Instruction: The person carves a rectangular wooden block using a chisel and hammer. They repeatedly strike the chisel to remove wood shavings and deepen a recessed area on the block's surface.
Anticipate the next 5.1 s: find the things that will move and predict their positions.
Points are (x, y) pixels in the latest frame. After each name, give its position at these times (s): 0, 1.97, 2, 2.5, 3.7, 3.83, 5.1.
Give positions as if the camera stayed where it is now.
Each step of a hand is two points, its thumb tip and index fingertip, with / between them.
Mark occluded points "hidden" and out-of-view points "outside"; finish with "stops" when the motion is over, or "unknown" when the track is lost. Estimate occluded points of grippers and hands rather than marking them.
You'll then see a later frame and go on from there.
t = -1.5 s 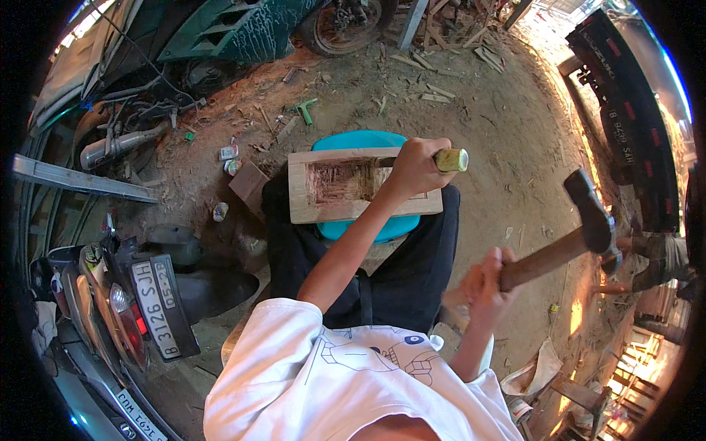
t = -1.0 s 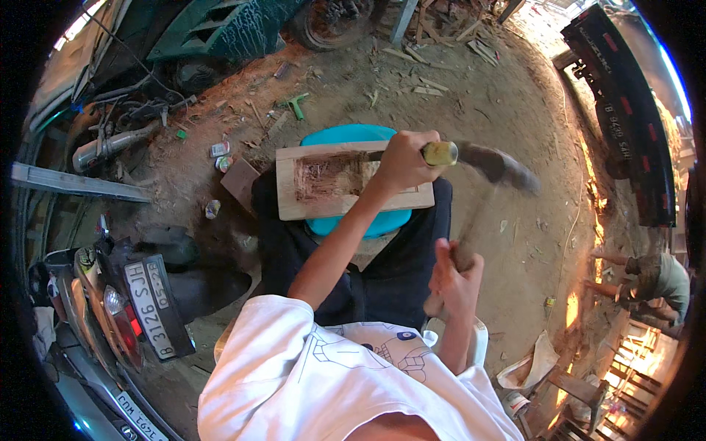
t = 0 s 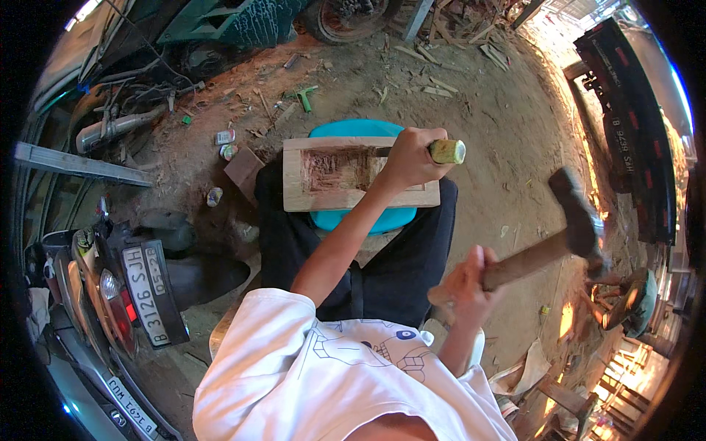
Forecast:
chisel with yellow-green handle: (440, 151) (438, 162) (437, 159) (412, 147) (427, 145) (426, 145) (431, 141)
ball-peen hammer with wooden handle: (538, 257) (504, 229) (521, 236) (528, 242) (524, 254) (521, 253) (512, 240)
left hand: (452, 158)/(438, 152) (449, 165)/(436, 157) (449, 165)/(436, 156) (426, 156)/(413, 147) (442, 155)/(424, 147) stops
right hand: (471, 248)/(467, 262) (456, 248)/(454, 264) (461, 249)/(459, 265) (461, 260)/(469, 282) (473, 263)/(473, 279) (473, 260)/(473, 275) (476, 256)/(476, 269)

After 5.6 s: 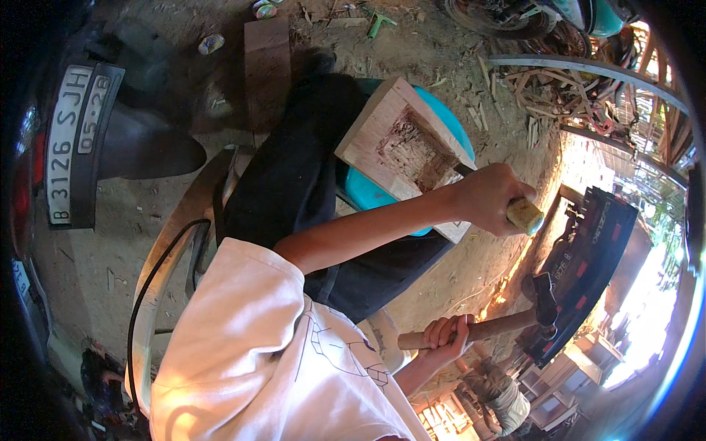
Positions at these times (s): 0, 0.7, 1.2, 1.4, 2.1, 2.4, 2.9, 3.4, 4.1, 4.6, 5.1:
chisel with yellow-green handle: (520, 212) (508, 204) (470, 115) (468, 111) (486, 167) (500, 211) (496, 214) (509, 144) (503, 156) (506, 190) (503, 186)
ball-peen hammer with wooden handle: (503, 325) (498, 315) (513, 307) (500, 300) (483, 307) (497, 315) (507, 318) (490, 302) (493, 301) (506, 291) (522, 303)
left hand: (522, 229)/(511, 209) (513, 223)/(500, 205) (491, 134)/(481, 137) (489, 132)/(480, 132) (499, 186)/(488, 185) (506, 224)/(495, 218) (502, 224)/(492, 222) (515, 162)/(502, 163) (512, 171)/(504, 175) (513, 201)/(502, 198) (513, 200)/(499, 195)
right hand: (465, 317)/(462, 322) (463, 311)/(456, 317) (459, 304)/(455, 316) (451, 301)/(444, 314) (447, 313)/(438, 320) (465, 321)/(450, 328) (469, 327)/(453, 335) (454, 318)/(441, 321) (457, 316)/(445, 320) (473, 311)/(459, 319) (483, 324)/(472, 321)

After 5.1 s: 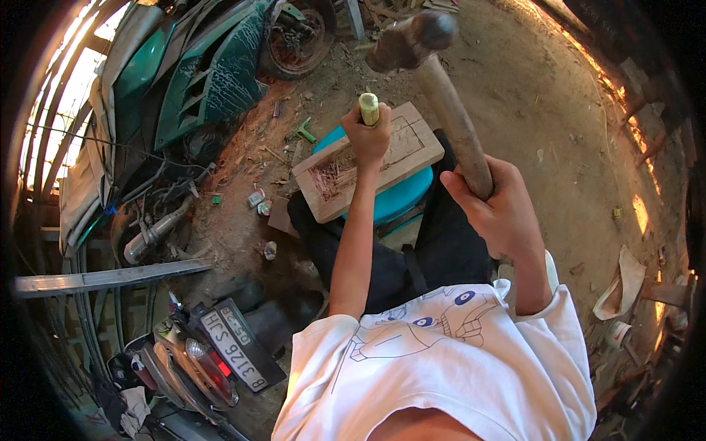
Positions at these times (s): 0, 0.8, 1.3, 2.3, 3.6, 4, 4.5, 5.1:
chisel with yellow-green handle: (370, 111) (350, 108) (346, 109) (345, 111) (374, 112) (374, 110) (363, 114) (356, 111)
ball-peen hammer with wooden handle: (455, 119) (420, 99) (399, 126) (420, 120) (449, 122) (490, 112) (426, 139) (431, 103)
left hand: (384, 102)/(381, 113) (368, 96)/(370, 112) (366, 103)/(364, 108) (354, 99)/(359, 106) (390, 106)/(386, 116) (388, 103)/(386, 116) (370, 102)/(371, 110) (372, 104)/(371, 109)
right hand: (447, 179)/(456, 186) (429, 173)/(442, 184) (415, 180)/(429, 193) (425, 185)/(442, 200) (441, 183)/(452, 197) (445, 172)/(460, 194) (434, 187)/(446, 201) (437, 168)/(450, 187)

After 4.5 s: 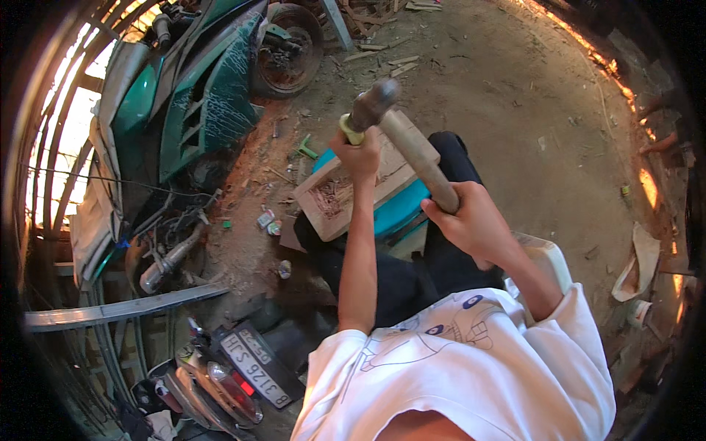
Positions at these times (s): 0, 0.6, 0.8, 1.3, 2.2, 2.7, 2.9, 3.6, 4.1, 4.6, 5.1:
chisel with yellow-green handle: (353, 132) (346, 129) (336, 131) (354, 130) (416, 122) (408, 108) (405, 109) (403, 110) (406, 115) (403, 117) (411, 118)
ball-peen hammer with wooden handle: (415, 151) (411, 117) (400, 133) (442, 115) (539, 124) (540, 118) (549, 114) (527, 122) (508, 112) (492, 126) (565, 124)
left hand: (359, 120)/(360, 127) (361, 121)/(361, 126) (353, 120)/(356, 126) (366, 119)/(369, 129) (422, 133)/(407, 131) (418, 120)/(406, 120) (417, 121)/(404, 123) (413, 120)/(401, 123) (415, 124)/(402, 124) (413, 125)/(401, 127) (418, 126)/(405, 129)
right hand: (428, 198)/(442, 210) (424, 181)/(440, 198) (432, 196)/(430, 197) (443, 181)/(455, 195) (558, 157)/(515, 170) (547, 132)/(513, 161) (564, 144)/(525, 161) (556, 141)/(514, 168) (542, 135)/(519, 167) (506, 154)/(501, 178) (564, 152)/(522, 166)

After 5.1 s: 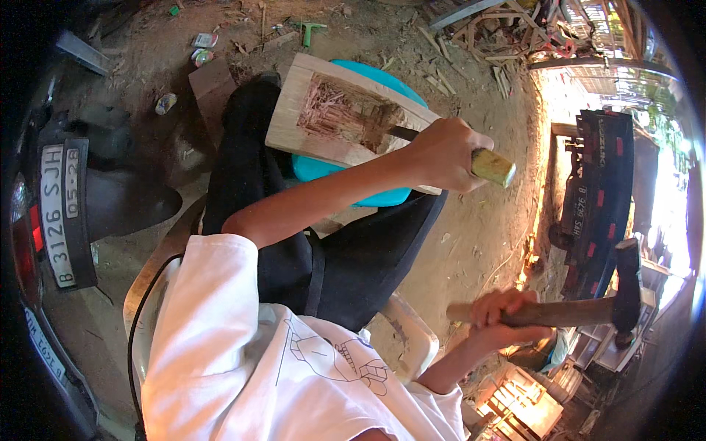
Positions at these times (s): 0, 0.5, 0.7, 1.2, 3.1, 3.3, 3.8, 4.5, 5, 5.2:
chisel with yellow-green handle: (485, 164) (479, 153) (480, 158) (476, 157) (456, 148) (452, 127) (290, 10) (299, 24) (303, 27) (312, 41)
ball-peen hammer with wooden handle: (563, 313) (539, 259) (534, 287) (544, 279) (506, 243) (533, 308) (419, 266) (408, 267) stops
left hand: (480, 175)/(469, 161) (479, 165)/(469, 149) (479, 175)/(470, 158) (475, 171)/(465, 155) (463, 161)/(453, 148) (464, 146)/(456, 127) outside/(311, 19) (331, 17)/(312, 36) (340, 34)/(327, 46) (348, 44)/(330, 57)
right hand: (544, 321)/(505, 292) (540, 281)/(499, 279) (531, 307)/(499, 282) (542, 302)/(503, 284) (510, 287)/(469, 289) (528, 341)/(483, 318) (399, 289)/(405, 304) (393, 293)/(405, 302) stops

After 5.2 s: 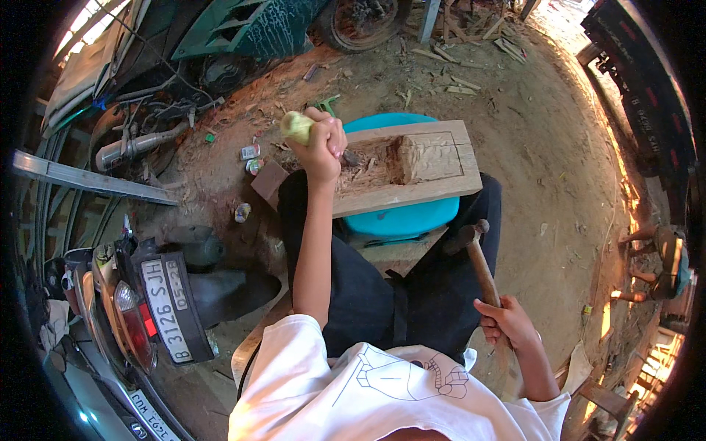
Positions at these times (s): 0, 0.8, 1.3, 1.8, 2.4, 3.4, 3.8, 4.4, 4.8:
chisel with yellow-green handle: (301, 130) (348, 136) (340, 136) (332, 137) (340, 135) (417, 149) (437, 151) (457, 157) (442, 143)
ball-peen hammer with wooden handle: (483, 273) (479, 279) (475, 280) (476, 280) (474, 279) (534, 255) (529, 223) (570, 237) (579, 226)
left hand: (326, 117)/(321, 133) (382, 123)/(372, 144) unknown
right hand: (476, 302)/(493, 309) (472, 306)/(487, 315) (469, 309)/(485, 314) (470, 309)/(484, 314) (470, 311)/(483, 314) (504, 294)/(506, 307) (493, 259)/(499, 274) (515, 254)/(519, 266) (532, 252)/(538, 259)

